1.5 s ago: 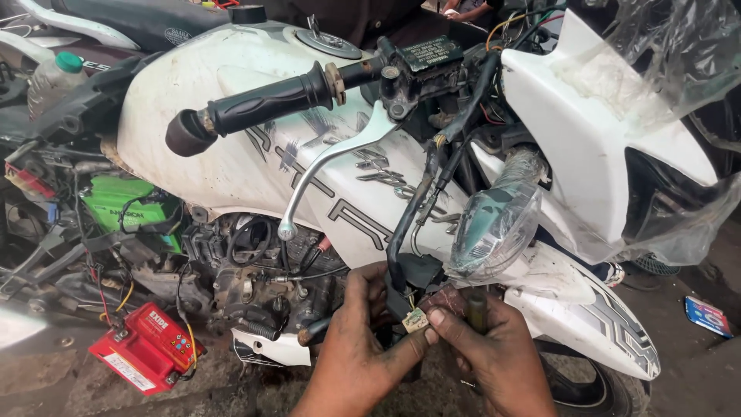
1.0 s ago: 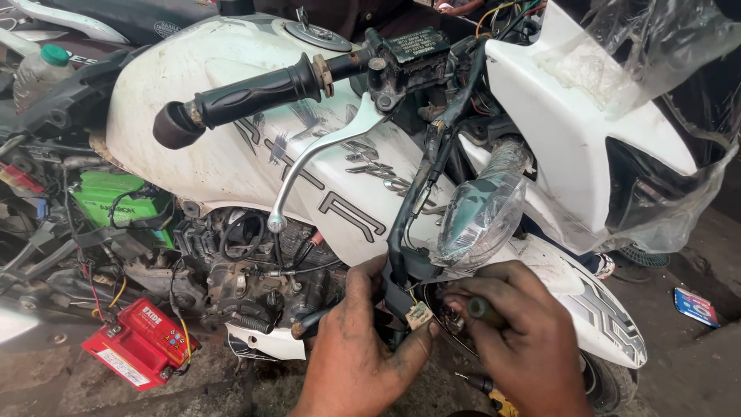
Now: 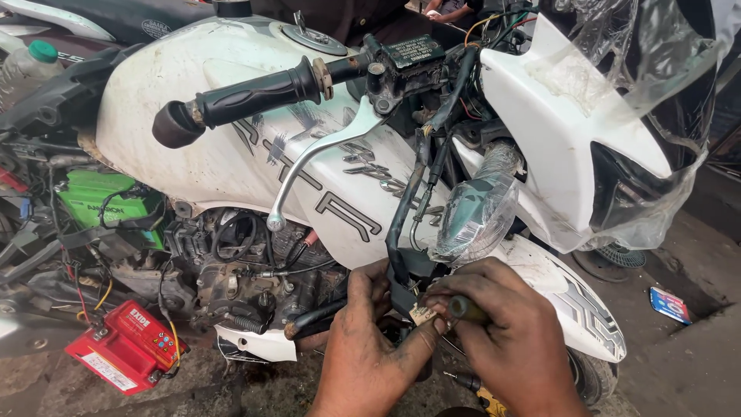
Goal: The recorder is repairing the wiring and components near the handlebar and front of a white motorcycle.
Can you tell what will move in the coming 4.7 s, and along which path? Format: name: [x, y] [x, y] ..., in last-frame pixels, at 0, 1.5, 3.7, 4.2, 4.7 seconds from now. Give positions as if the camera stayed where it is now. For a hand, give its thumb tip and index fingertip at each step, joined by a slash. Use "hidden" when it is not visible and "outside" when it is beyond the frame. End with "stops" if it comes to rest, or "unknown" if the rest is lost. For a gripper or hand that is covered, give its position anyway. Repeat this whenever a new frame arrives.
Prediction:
black switch housing with beige connector on its cable: [417, 308] [410, 304] [419, 305] [426, 307] [438, 304]
screwdriver with olive green handle: [464, 308] [452, 316] hidden hidden [523, 389]
left hand: [436, 322]/[394, 264] [432, 320]/[392, 265] [439, 322]/[393, 270] [448, 322]/[403, 270] [455, 316]/[410, 261]

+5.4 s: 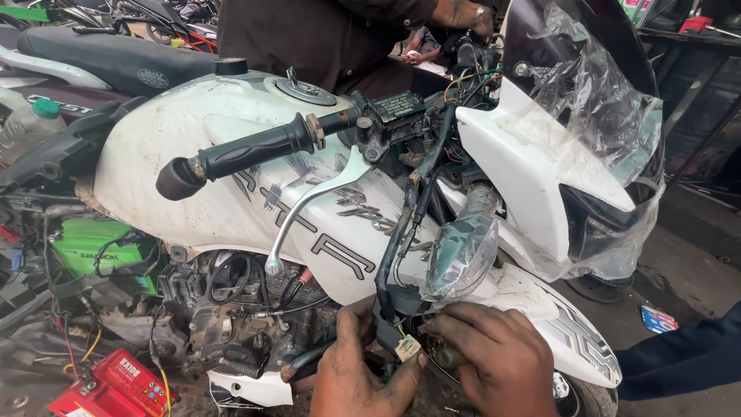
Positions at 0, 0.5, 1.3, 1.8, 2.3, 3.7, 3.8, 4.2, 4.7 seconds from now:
screwdriver with olive green handle: [440, 350] [440, 374] [433, 361] [505, 354] [505, 382] [445, 366] [463, 351] [441, 369] [446, 352]
small reddish-brown piece of sandpaper: hidden hidden hidden [461, 343] [448, 361] [417, 359] [424, 337] hidden hidden
right hand: [457, 361]/[429, 332] [451, 377]/[423, 340] [427, 349]/[414, 326] [466, 347]/[468, 333] [475, 369]/[462, 360] [430, 359]/[420, 336] [436, 356]/[427, 335] [441, 363]/[422, 340] [427, 348]/[406, 332]

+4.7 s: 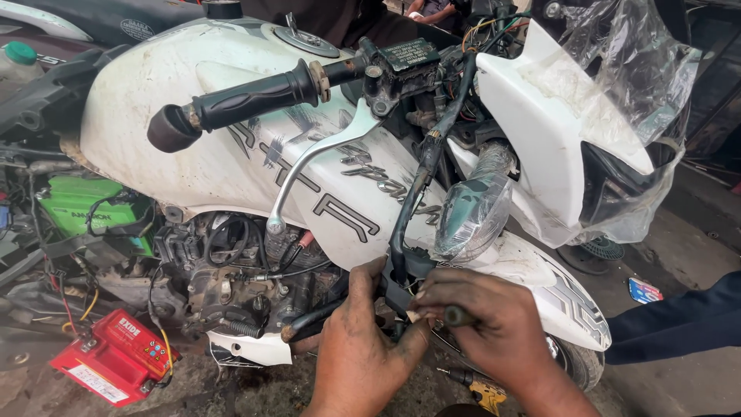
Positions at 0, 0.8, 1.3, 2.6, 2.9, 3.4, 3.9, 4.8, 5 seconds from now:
black switch housing with beige connector on its cable: [403, 303] [408, 309] [395, 304] [416, 310] [416, 306] [424, 310] stops
screwdriver with olive green handle: [457, 316] [461, 319] [428, 340] [485, 337] [468, 328] [491, 317] [471, 306] [475, 305] [469, 308]
small reddish-brown piece of sandpaper: hidden hidden hidden [445, 323] [432, 315] [448, 313] [437, 300] [438, 301] [429, 302]
left hand: [422, 324]/[379, 259] [425, 326]/[383, 260] [426, 333]/[387, 263] [424, 323]/[380, 253] [431, 322]/[388, 252] [430, 323]/[391, 252] [436, 323]/[387, 255] [435, 321]/[387, 250] [437, 322]/[387, 246]
right hand: [436, 311]/[417, 295] [438, 319]/[420, 298] [433, 327]/[415, 307] [444, 328]/[444, 312] [432, 321]/[433, 307] [452, 309]/[457, 294] [442, 316]/[439, 299] [439, 310]/[434, 297] [437, 312]/[433, 299]

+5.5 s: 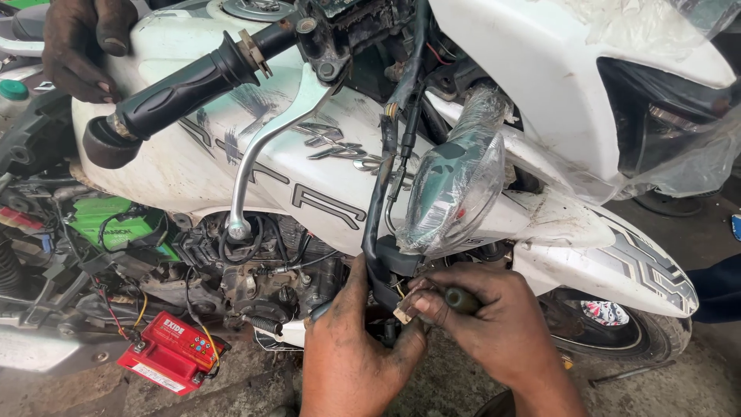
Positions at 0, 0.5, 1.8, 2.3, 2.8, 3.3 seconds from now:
black switch housing with beige connector on its cable: [399, 308] [399, 305] [383, 292] [397, 287] stops
screwdriver with olive green handle: [460, 300] [467, 293] [438, 301] [450, 290] [451, 292] [438, 302]
small reddish-brown piece of sandpaper: [417, 291] [422, 287] [409, 281] [419, 275] [421, 285] [410, 283]
left hand: [414, 330]/[360, 246] [413, 327]/[356, 252] [382, 320]/[378, 268] [392, 305]/[388, 274] stops
right hand: [425, 302]/[425, 282] [431, 296]/[433, 277] [400, 299]/[398, 265] [405, 295]/[409, 272] [411, 300]/[412, 266] [408, 298]/[409, 253]

